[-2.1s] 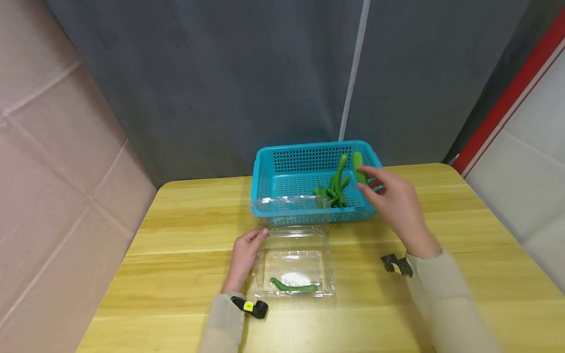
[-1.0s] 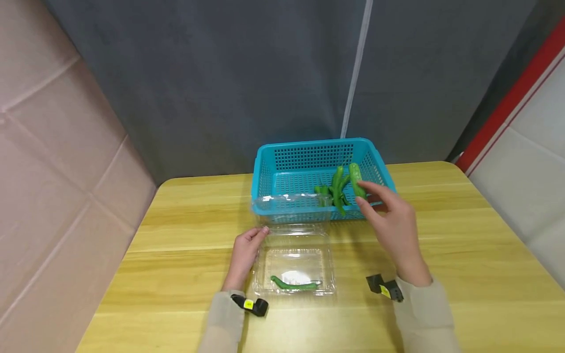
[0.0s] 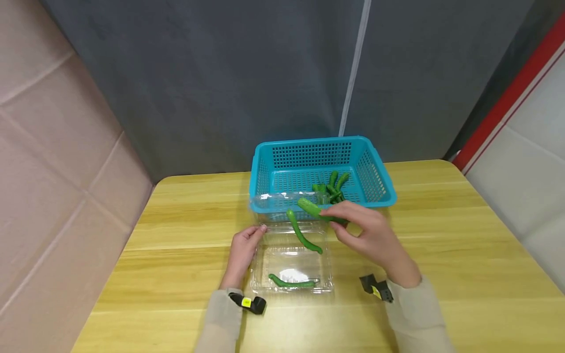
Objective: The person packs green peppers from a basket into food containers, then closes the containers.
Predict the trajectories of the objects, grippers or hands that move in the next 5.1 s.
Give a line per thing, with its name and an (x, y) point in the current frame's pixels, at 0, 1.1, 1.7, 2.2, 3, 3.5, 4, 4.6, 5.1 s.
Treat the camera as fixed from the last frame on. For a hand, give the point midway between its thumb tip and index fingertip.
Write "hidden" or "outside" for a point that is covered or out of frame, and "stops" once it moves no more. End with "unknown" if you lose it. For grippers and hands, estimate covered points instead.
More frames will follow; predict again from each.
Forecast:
thick green pepper: (318, 212) (295, 253) (292, 262) (289, 268) (287, 271) (288, 269) (287, 268) (293, 267) (293, 267)
slender curved green pepper: (301, 236) (295, 279) stops
right hand: (327, 223) (297, 256) (293, 263) (293, 270) (291, 275) (290, 273) (288, 271) (291, 253) (304, 243)

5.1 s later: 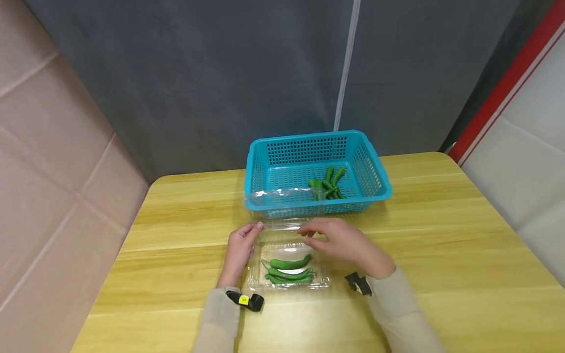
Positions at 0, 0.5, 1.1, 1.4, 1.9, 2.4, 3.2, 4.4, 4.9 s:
right hand: (301, 240) (320, 227) (335, 211) (345, 195) (346, 188) (334, 182) (330, 186) (332, 191) (348, 186)

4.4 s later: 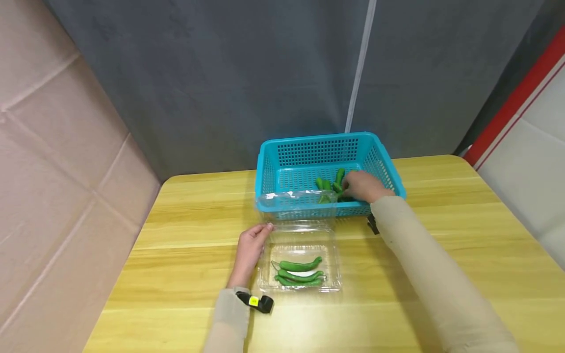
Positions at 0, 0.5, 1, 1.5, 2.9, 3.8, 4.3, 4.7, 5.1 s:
long tapered green pepper: (341, 194) (350, 192) (353, 191) (352, 188) (342, 181) (347, 187) (332, 204) (319, 224) (312, 232)
right hand: (343, 193) (360, 189) (369, 184) (369, 182) (358, 182) (363, 191) (350, 208) (337, 221) (327, 228)

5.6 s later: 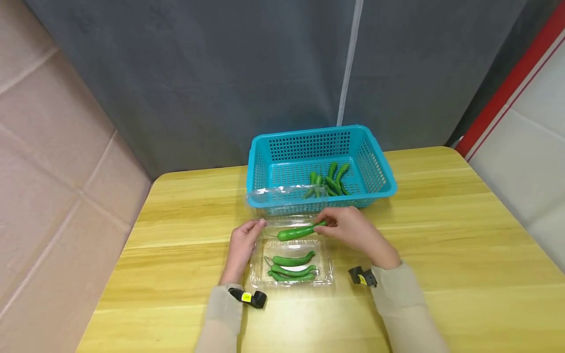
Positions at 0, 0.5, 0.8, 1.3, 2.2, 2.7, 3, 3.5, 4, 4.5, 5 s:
long tapered green pepper: (298, 232) (292, 244) (290, 249) (288, 252) (289, 251) (289, 250) (288, 250) (290, 248) stops
right hand: (314, 230) (305, 241) (303, 245) (301, 250) (303, 251) (302, 249) (301, 245) (301, 245) (302, 233) (323, 220) (341, 203)

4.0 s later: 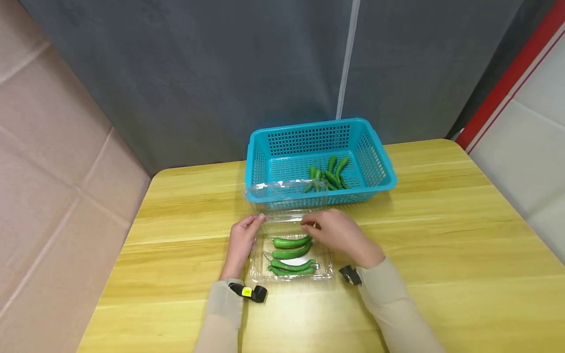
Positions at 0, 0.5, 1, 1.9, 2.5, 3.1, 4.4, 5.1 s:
short green pepper: hidden hidden hidden hidden hidden hidden (347, 175) (355, 158)
right hand: (302, 229) (322, 215) (340, 198) (350, 176) (345, 172) (345, 179) (349, 181) (360, 166)

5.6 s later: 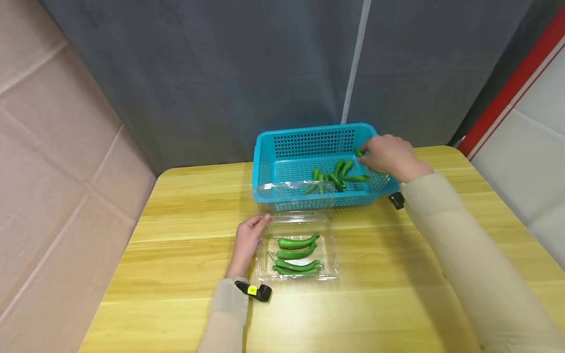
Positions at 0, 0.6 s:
short green pepper: (360, 155) (353, 146)
thin hooked green pepper: (355, 178) (344, 173)
right hand: (360, 157) (351, 147)

